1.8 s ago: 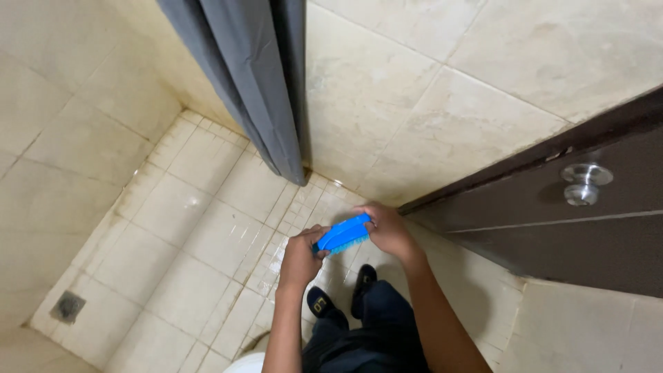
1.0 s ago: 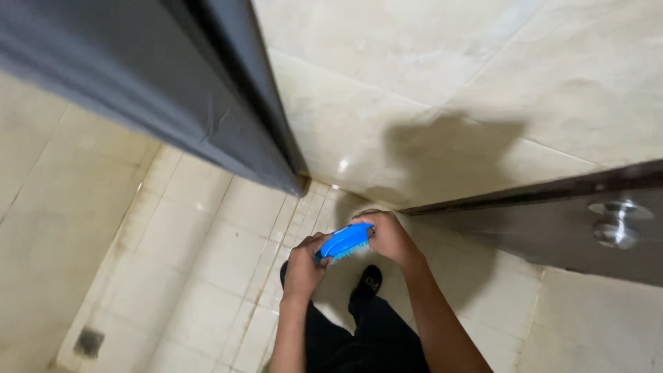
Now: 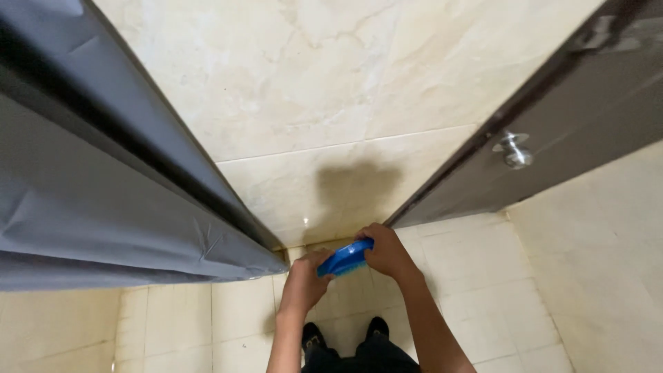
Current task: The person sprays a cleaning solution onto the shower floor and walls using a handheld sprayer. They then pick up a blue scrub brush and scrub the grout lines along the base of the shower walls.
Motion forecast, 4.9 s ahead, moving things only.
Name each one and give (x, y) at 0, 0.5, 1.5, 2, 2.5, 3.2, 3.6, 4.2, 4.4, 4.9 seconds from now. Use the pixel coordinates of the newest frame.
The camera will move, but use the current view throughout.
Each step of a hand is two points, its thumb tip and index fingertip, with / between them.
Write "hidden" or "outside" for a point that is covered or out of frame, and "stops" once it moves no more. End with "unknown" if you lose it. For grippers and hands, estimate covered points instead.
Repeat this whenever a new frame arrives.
blue scrub brush: (345, 258) (337, 256) (337, 221) (336, 220) (332, 222) (333, 221) stops
left hand: (334, 277)/(332, 251) (329, 271)/(327, 250) (328, 231)/(329, 216) (326, 226)/(328, 222) (318, 225)/(322, 220) (319, 223)/(322, 219) (325, 222)/(327, 221) (326, 219)/(327, 219) (326, 222)/(328, 222) (325, 214)/(326, 216)
right hand: (370, 250)/(358, 240) (355, 246)/(348, 235) (352, 214)/(344, 209) (346, 217)/(344, 215) (341, 223)/(340, 218) (342, 218)/(341, 217) (348, 222)/(345, 220) (349, 220)/(346, 216) (352, 224)/(349, 222) (351, 222)/(345, 218)

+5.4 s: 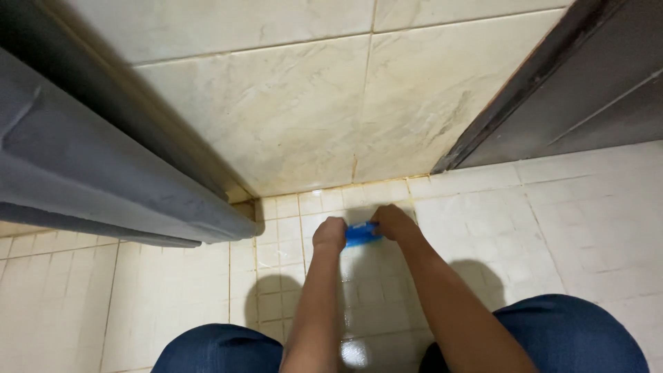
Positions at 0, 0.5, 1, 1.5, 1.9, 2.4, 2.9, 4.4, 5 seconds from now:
blue scrub brush: (360, 233) (359, 224) (362, 231) (362, 229) (364, 227) (363, 224) (364, 231) (369, 222) (373, 212)
left hand: (339, 236)/(344, 230) (342, 223)/(346, 223) (342, 230)/(348, 225) (344, 231)/(350, 221) (348, 235)/(350, 221) (347, 228)/(349, 217) (350, 237)/(349, 225) (349, 206)/(352, 209) (356, 210)/(358, 213)
right hand: (375, 238)/(374, 229) (372, 224)/(369, 216) (376, 233)/(370, 223) (377, 232)/(372, 222) (379, 231)/(374, 220) (377, 225)/(372, 211) (379, 229)/(372, 218) (380, 224)/(373, 214) (389, 205)/(391, 204)

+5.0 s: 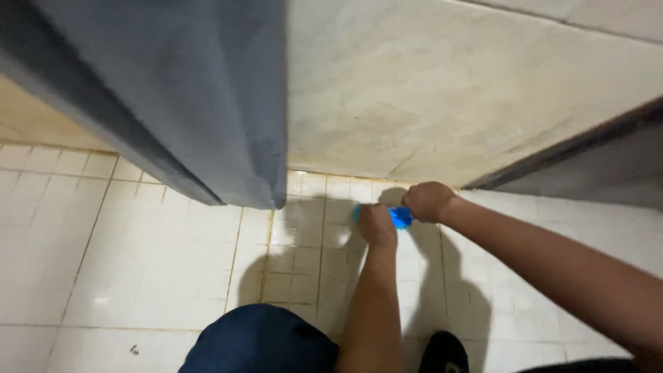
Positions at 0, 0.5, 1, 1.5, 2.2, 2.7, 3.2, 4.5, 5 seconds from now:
blue scrub brush: (394, 217) (378, 221) (362, 216) (370, 209) (375, 211) (378, 216) (380, 216) (376, 219) (373, 214)
left hand: (374, 211)/(375, 214) (354, 222)/(355, 219) (353, 224)/(355, 214) (360, 206)/(363, 206) (357, 215)/(362, 213) (359, 218)/(359, 216) (360, 220)/(361, 218) (355, 219)/(356, 217) (355, 217)/(356, 212)
right hand: (416, 212)/(417, 212) (387, 220)/(385, 212) (368, 208)/(369, 210) (378, 207)/(375, 206) (392, 209)/(390, 210) (395, 210)/(389, 210) (395, 211)/(393, 212) (390, 218)/(389, 217) (389, 214)/(386, 209)

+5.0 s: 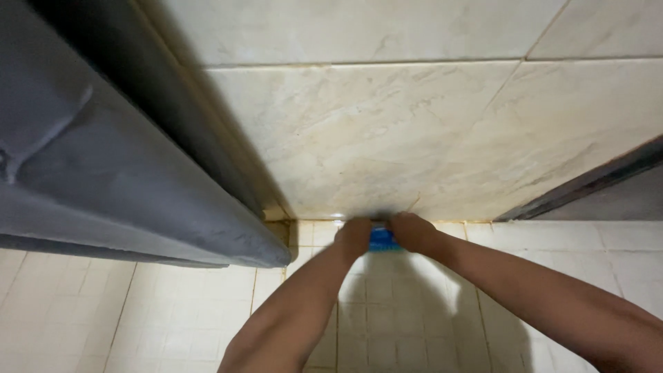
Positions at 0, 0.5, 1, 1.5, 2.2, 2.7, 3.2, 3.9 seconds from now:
blue scrub brush: (380, 238) (380, 239) (381, 252) stops
left hand: (362, 240)/(363, 236) (364, 240)/(366, 237) (360, 251)/(361, 246) (357, 252)/(360, 252) stops
right hand: (396, 239)/(393, 234) (396, 240)/(390, 237) (394, 255)/(392, 249) (395, 257)/(400, 253) (400, 255)/(393, 249) (400, 255)/(394, 246) (399, 254)/(399, 253) (403, 257)/(401, 254)

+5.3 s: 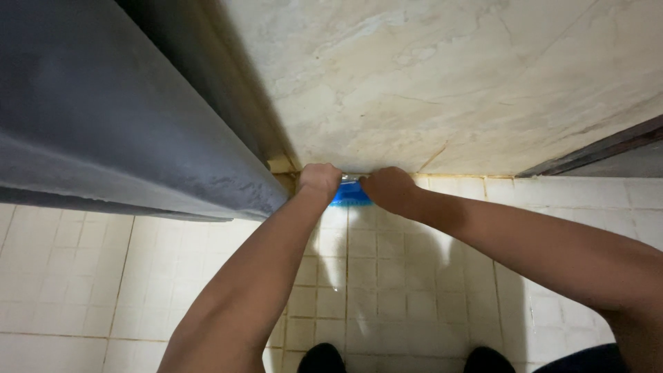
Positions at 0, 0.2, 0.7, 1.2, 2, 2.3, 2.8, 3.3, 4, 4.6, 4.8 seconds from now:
blue scrub brush: (350, 193) (348, 197) (352, 192) (355, 189) (366, 188) (371, 190) (379, 185) (385, 186) (393, 180) (400, 185) (399, 179)
left hand: (330, 182)/(331, 183) (326, 184)/(328, 184) (329, 181)/(331, 181) (334, 183)/(336, 184) (343, 188)/(344, 187) (345, 184)/(346, 186) (352, 185)/(353, 184) (357, 181)/(359, 182) (365, 173)/(365, 176) (376, 173)/(376, 175) (378, 169)/(376, 171)
right hand: (372, 190)/(373, 189) (369, 193)/(369, 191) (373, 188)/(372, 186) (374, 187)/(374, 185) (392, 183)/(392, 186) (395, 188)/(395, 188) (404, 176)/(404, 177) (409, 179)/(409, 180) (419, 170)/(419, 172) (420, 175)/(418, 169) (423, 168)/(418, 163)

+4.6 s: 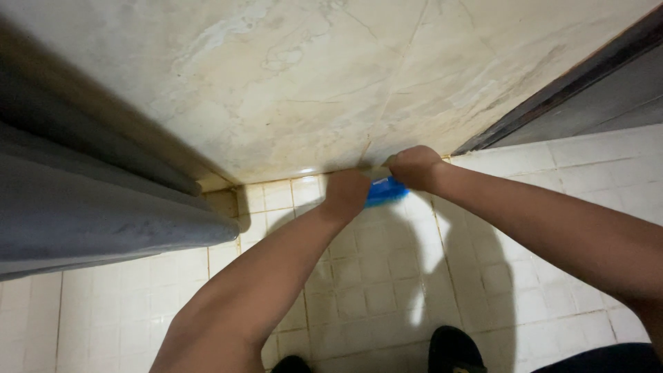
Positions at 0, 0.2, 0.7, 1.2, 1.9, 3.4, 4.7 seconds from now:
blue scrub brush: (384, 191) (382, 185) (389, 187) (393, 179) (397, 175) (400, 177) (393, 185)
left hand: (358, 185)/(359, 186) (359, 180)/(359, 182) (362, 184)/(362, 183) (369, 192)/(365, 185) (374, 190)/(368, 182) (380, 193)/(372, 182) (368, 184)/(367, 181)
right hand: (401, 176)/(398, 171) (403, 169)/(397, 166) (408, 176)/(405, 169) (408, 160)/(407, 159) (416, 155)/(413, 154) (429, 177)/(423, 165) (416, 176)/(419, 171)

